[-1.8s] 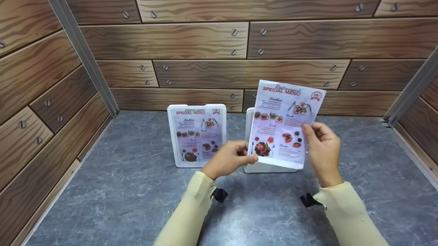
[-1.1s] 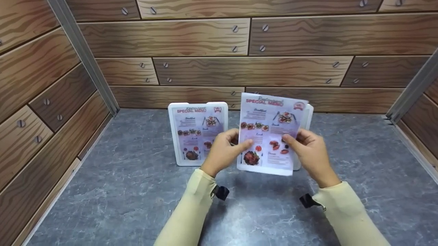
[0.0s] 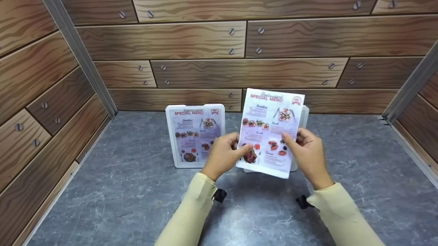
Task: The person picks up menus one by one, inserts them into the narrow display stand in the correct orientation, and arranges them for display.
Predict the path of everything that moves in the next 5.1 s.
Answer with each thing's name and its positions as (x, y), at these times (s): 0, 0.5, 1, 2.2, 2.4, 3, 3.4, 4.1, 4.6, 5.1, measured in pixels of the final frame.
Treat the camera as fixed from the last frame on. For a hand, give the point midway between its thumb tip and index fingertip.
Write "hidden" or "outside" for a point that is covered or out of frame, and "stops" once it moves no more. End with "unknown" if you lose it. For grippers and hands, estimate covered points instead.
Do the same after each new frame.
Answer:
printed restaurant menu sheet: (269, 134) (268, 122) (279, 120) (279, 122) (279, 121) (281, 120) (277, 123) (275, 122) (280, 114) (294, 82)
left hand: (254, 150) (250, 144) (256, 147) (258, 148) (259, 154) (258, 146) (259, 158) (256, 152) (255, 139) (264, 115)
right hand: (288, 136) (293, 133) (301, 129) (303, 127) (304, 127) (305, 127) (303, 127) (301, 129) (305, 125) (318, 91)

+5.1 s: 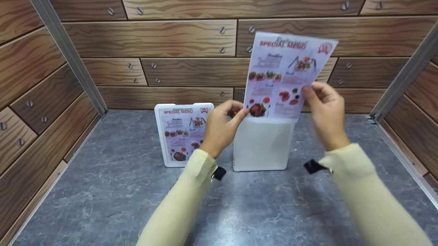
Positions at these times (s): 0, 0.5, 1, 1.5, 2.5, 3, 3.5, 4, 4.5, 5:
printed restaurant menu sheet: (283, 81) (283, 65) (280, 68) (279, 67) (280, 68) (276, 72) (273, 81) (272, 84) (270, 94) (269, 101)
left hand: (253, 114) (254, 99) (252, 100) (253, 102) (251, 105) (249, 104) (248, 98) (247, 92) (246, 102) (247, 107)
right hand: (305, 91) (306, 74) (302, 75) (301, 75) (301, 79) (297, 84) (297, 84) (297, 85) (294, 95) (294, 100)

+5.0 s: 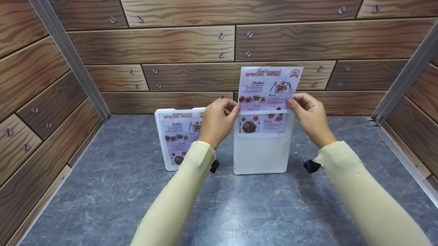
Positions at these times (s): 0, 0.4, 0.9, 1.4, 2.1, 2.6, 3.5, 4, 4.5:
printed restaurant menu sheet: (266, 105) (266, 108) (265, 116) (264, 118) (264, 126) (263, 127) (262, 141) stops
left hand: (245, 111) (245, 105) (245, 112) (245, 108) (244, 114) (244, 102) (247, 104) (250, 115) (244, 129)
right hand: (292, 103) (293, 99) (292, 107) (294, 105) (293, 111) (294, 106) (294, 105) (291, 110) (298, 119)

